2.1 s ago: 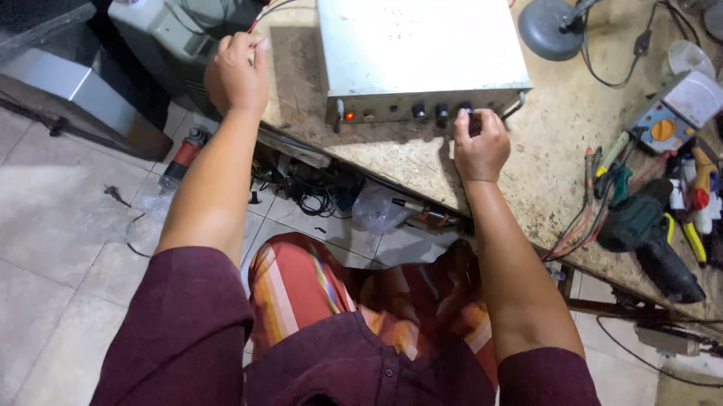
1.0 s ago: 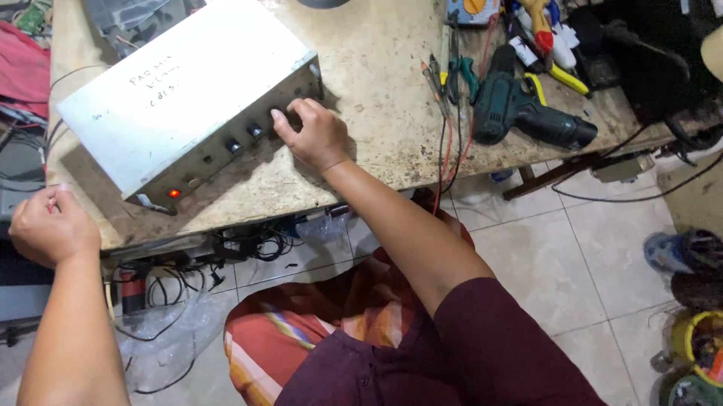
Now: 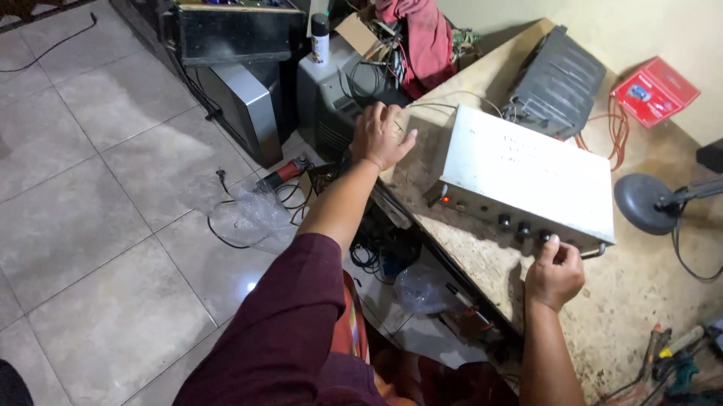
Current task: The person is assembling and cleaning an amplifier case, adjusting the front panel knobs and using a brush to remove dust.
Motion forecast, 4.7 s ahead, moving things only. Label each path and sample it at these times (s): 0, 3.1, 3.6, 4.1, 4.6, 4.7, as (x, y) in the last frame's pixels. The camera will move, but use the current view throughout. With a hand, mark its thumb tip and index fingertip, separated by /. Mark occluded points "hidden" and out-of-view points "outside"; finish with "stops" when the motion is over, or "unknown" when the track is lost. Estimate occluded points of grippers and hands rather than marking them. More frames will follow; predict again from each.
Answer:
left hand: (413, 136)/(397, 114) (421, 134)/(409, 109) (416, 133)/(402, 105) (415, 130)/(400, 115) (416, 135)/(409, 127) (410, 138)/(411, 133)

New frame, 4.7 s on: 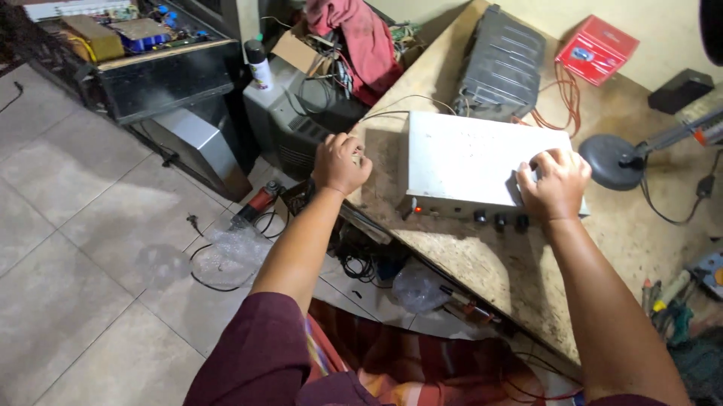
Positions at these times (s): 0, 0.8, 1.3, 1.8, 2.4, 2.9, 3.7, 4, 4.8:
left hand: (360, 159)/(360, 153) (366, 144)/(360, 144) stops

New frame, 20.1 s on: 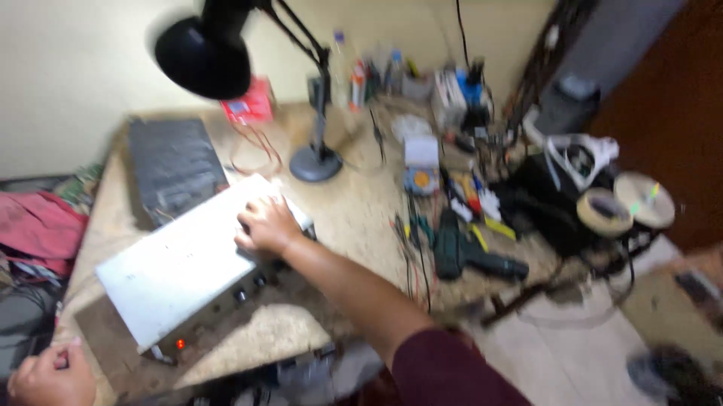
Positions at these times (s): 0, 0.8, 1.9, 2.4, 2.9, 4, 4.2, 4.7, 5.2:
right hand: (236, 237)/(243, 221) (232, 235)/(240, 222) (326, 290)/(334, 275) (330, 291)/(338, 282) (311, 285)/(314, 279) (262, 265)/(271, 258) stops

